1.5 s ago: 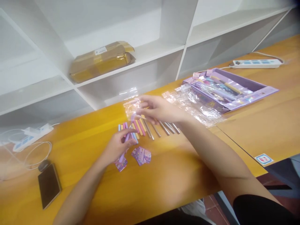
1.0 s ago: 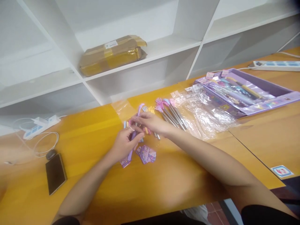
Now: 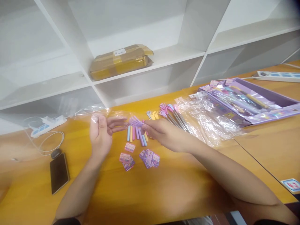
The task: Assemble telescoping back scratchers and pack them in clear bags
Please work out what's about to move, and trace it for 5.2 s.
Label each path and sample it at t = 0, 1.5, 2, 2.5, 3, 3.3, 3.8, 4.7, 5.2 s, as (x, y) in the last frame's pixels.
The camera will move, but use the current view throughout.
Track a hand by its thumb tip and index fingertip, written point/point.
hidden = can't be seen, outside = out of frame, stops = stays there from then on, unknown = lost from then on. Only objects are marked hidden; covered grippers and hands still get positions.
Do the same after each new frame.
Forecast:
purple back scratcher with handle: (145, 129) (148, 131) (150, 134) (128, 118) (128, 118) (128, 119) (133, 121) (141, 147) (143, 147)
clear plastic bag: (96, 113) (123, 119) (124, 119) (111, 112) (112, 114) (113, 115) (116, 120) (129, 136) (132, 137)
left hand: (105, 114)/(106, 120) (132, 125)/(129, 119) (133, 125)/(135, 123) (115, 113)/(115, 114) (119, 115)/(121, 117) (118, 115)/(123, 119) (116, 114)/(118, 112) (125, 133)/(130, 128) (130, 133)/(135, 131)
right hand: (142, 126)/(146, 138) (137, 128)/(137, 112) (141, 124)/(138, 114) (141, 125)/(143, 130) (143, 122)/(142, 129) (143, 122)/(143, 129) (146, 126)/(146, 133) (153, 158)/(154, 166) (151, 159)/(153, 168)

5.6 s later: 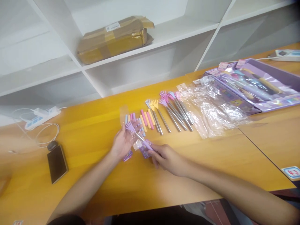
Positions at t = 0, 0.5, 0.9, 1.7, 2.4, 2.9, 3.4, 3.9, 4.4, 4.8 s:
purple back scratcher with handle: (140, 137) (143, 137) (143, 139) (134, 131) (134, 131) (135, 131) (139, 132) (141, 131) (138, 131) (138, 129)
clear plastic bag: (130, 129) (134, 129) (135, 129) (123, 122) (128, 126) (133, 128) (138, 130) (139, 127) (137, 129) (137, 128)
left hand: (125, 123)/(132, 119) (130, 126)/(138, 123) (133, 128)/(141, 127) (122, 123)/(129, 122) (141, 134)/(143, 134) (143, 136)/(145, 136) (148, 142)/(150, 141) (152, 150)/(153, 146) (147, 141)/(149, 135) (149, 143)/(148, 135)
right hand: (148, 150)/(150, 159) (149, 151)/(152, 160) (149, 151)/(152, 160) (153, 146)/(153, 147) (152, 148)/(155, 146) (153, 149)/(154, 147) (152, 153)/(155, 145) (152, 144)/(155, 144) (159, 149)/(155, 148) (156, 158)/(157, 157)

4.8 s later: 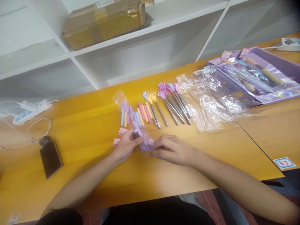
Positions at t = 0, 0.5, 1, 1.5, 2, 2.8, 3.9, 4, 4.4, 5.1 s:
purple back scratcher with handle: (134, 124) (133, 124) (137, 124) (137, 125) (138, 125) (134, 126) (129, 130) (129, 130) (129, 131) (130, 134)
clear plastic bag: (133, 122) (132, 122) (135, 120) (136, 122) (135, 120) (129, 120) (124, 128) (124, 128) (124, 129) (126, 133)
left hand: (145, 137)/(144, 129) (147, 138)/(143, 135) (144, 137)/(149, 137) (145, 138)/(148, 136) (152, 149)/(149, 138) (148, 143)/(146, 137) (138, 136)/(137, 129) (139, 136)/(137, 130) (137, 135)/(135, 133) (137, 133)/(135, 131)
right hand: (152, 153)/(153, 152) (152, 157)/(149, 151) (151, 147)/(150, 145) (151, 147)/(150, 145) (152, 145)/(151, 143) (152, 136)/(156, 145) (156, 141)/(155, 141) (156, 141)/(155, 140) (156, 141)/(155, 141) (156, 137)/(156, 139)

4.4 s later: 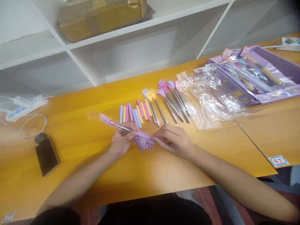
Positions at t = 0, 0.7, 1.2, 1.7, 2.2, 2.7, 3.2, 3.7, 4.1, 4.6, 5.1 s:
purple back scratcher with handle: (127, 129) (129, 132) (139, 124) (138, 123) (129, 151) (132, 152) (134, 157) (135, 168) (135, 169) (136, 171) (140, 173)
clear plastic bag: (123, 127) (124, 131) (135, 123) (133, 122) (128, 146) (132, 149) (134, 154) (136, 163) (136, 164) (136, 166) (141, 167)
small purple label card: hidden hidden hidden hidden (143, 139) (147, 138) (151, 136) (150, 140) (150, 142) (148, 139) (156, 126)
left hand: (136, 133)/(134, 131) (136, 131)/(134, 129) (124, 119)/(123, 121) (122, 118)/(122, 120) (130, 124)/(129, 125) (130, 122)/(133, 123) (134, 125)/(135, 125) (140, 131)/(138, 125) (140, 131)/(138, 133) (141, 132)/(137, 138) (145, 138)/(143, 126)
right hand: (155, 139)/(154, 139) (156, 135)/(155, 137) (165, 117)/(165, 123) (158, 123)/(159, 124) (144, 144)/(141, 132) (147, 136)/(147, 134) (157, 137)/(158, 138) (155, 142)/(153, 142) (153, 143)/(151, 142) (153, 142)/(148, 144) (156, 129)/(154, 126)

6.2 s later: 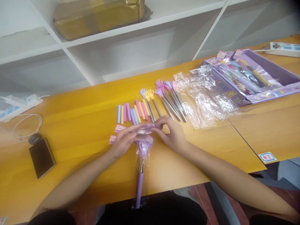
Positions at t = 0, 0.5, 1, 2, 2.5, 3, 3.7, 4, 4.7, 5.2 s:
purple back scratcher with handle: (142, 170) (142, 170) (143, 172) (142, 168) (141, 169) (142, 171) (143, 167) (142, 162) (139, 160) (199, 109)
clear plastic bag: (142, 164) (143, 165) (143, 166) (143, 164) (142, 164) (142, 166) (143, 162) (142, 158) (139, 155) (197, 106)
small purple label card: (147, 128) (145, 130) (145, 134) (146, 134) (146, 133) (144, 133) (144, 132) (138, 128) (136, 124) (187, 88)
left hand: (137, 134)/(144, 125) (134, 131)/(144, 125) (134, 132)/(146, 125) (145, 138)/(148, 134) (143, 136)/(146, 133) (144, 137)/(139, 138) (139, 133)/(141, 134) (134, 130)/(136, 128) (132, 129)/(132, 122) (131, 132)/(137, 123)
right hand: (153, 127)/(156, 127) (152, 130)/(151, 128) (150, 135)/(146, 132) (153, 132)/(150, 131) (152, 136)/(150, 136) (145, 137)/(147, 132) (149, 133)/(149, 136) (143, 162)/(145, 155) (135, 165)/(144, 161) unknown

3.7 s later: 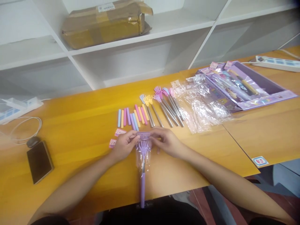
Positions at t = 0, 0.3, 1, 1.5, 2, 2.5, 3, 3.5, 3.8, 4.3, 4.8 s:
purple back scratcher with handle: (143, 171) (142, 166) (139, 164) (196, 114) (243, 73) hidden hidden hidden hidden hidden hidden
clear plastic bag: (143, 166) (142, 161) (139, 159) (194, 112) (240, 72) hidden hidden hidden hidden hidden hidden
small purple label card: (144, 136) (138, 132) (136, 128) (184, 95) (228, 65) hidden hidden hidden hidden hidden hidden
metal scratcher rod with purple claw: (164, 111) (164, 111) (164, 111) (164, 111) (164, 111) (164, 111) (164, 111) (164, 108) (169, 110) (170, 109) (171, 107)
left hand: (139, 137)/(141, 138) (134, 134)/(136, 132) (132, 133)/(132, 126) (132, 135)/(137, 127) (135, 137)/(140, 130) (136, 142)/(141, 146) (135, 142)/(139, 146) (127, 131)/(131, 134) (122, 120)/(119, 108) (130, 127)/(130, 104) (132, 126)/(132, 102)
right hand: (149, 137)/(149, 140) (143, 166)/(145, 159) (136, 169)/(144, 165) unknown

